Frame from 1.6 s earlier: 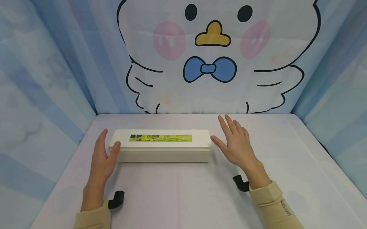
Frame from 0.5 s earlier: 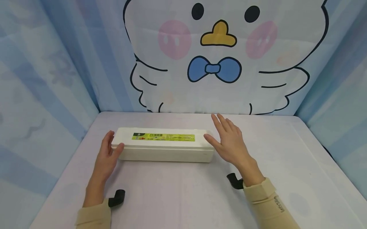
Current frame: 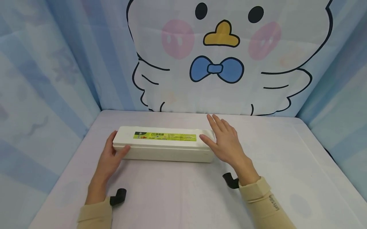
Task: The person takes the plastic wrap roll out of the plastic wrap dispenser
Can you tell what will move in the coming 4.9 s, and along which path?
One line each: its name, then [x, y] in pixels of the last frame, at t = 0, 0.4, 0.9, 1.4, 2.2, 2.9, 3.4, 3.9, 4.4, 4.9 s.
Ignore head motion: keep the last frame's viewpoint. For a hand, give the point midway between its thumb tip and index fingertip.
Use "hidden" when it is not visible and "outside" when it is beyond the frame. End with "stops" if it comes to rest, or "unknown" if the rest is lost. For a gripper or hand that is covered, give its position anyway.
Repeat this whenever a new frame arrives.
white dispenser lid with green label: [165, 137] [165, 137] [165, 137] [165, 137] [163, 137] [164, 134] [168, 130] [176, 127] [186, 122] [198, 119]
left hand: [124, 137] [126, 139] [128, 140] [127, 140] [127, 140] [127, 140] [126, 136] [131, 135] stops
right hand: [206, 126] [200, 125] [189, 131] [182, 140] [184, 141] [185, 138] [190, 135] [198, 134] [210, 132] [222, 131]

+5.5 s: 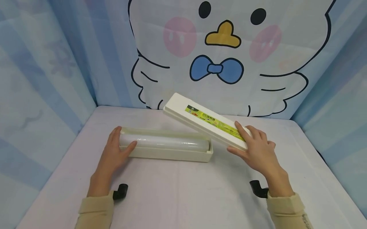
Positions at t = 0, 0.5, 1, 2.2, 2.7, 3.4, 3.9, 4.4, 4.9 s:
white dispenser lid with green label: [212, 122] [221, 125] [230, 129] [246, 134] [250, 135] [253, 138] [254, 142] [256, 144] [257, 146]
right hand: [232, 135] [239, 139] [244, 142] [258, 148] [262, 149] [265, 151] [266, 154] [267, 156] [267, 158]

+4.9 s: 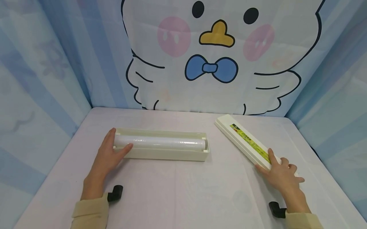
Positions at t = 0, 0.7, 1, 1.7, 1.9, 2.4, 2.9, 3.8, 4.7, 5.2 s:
right hand: [263, 156] [259, 161] [259, 161] [260, 151] [257, 148] [245, 140] [230, 134] [208, 132] [194, 138] [192, 140]

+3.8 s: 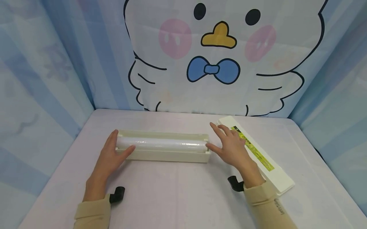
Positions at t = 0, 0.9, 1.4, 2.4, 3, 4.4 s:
right hand: [210, 134] [196, 139] [194, 142] [192, 145] [192, 142] [189, 137]

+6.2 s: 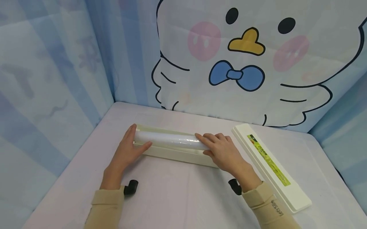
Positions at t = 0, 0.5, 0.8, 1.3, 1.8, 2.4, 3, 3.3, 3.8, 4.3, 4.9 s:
plastic wrap roll: [178, 141] [179, 141] [180, 142] [183, 142] [188, 137] [197, 132] [210, 130] [214, 130] [223, 131] [234, 133] [245, 137]
right hand: [200, 144] [201, 145] [203, 146] [208, 147] [214, 144] [221, 143] [234, 143] [238, 144] [245, 147] [254, 150] [264, 155]

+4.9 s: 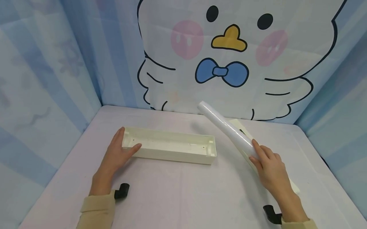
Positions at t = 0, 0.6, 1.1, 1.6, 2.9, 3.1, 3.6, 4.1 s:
plastic wrap roll: [233, 133] [240, 139] [242, 145] [242, 149] [238, 156] stops
right hand: [252, 149] [258, 153] [259, 158] [260, 162] [250, 174] [249, 175] [248, 177] [247, 178]

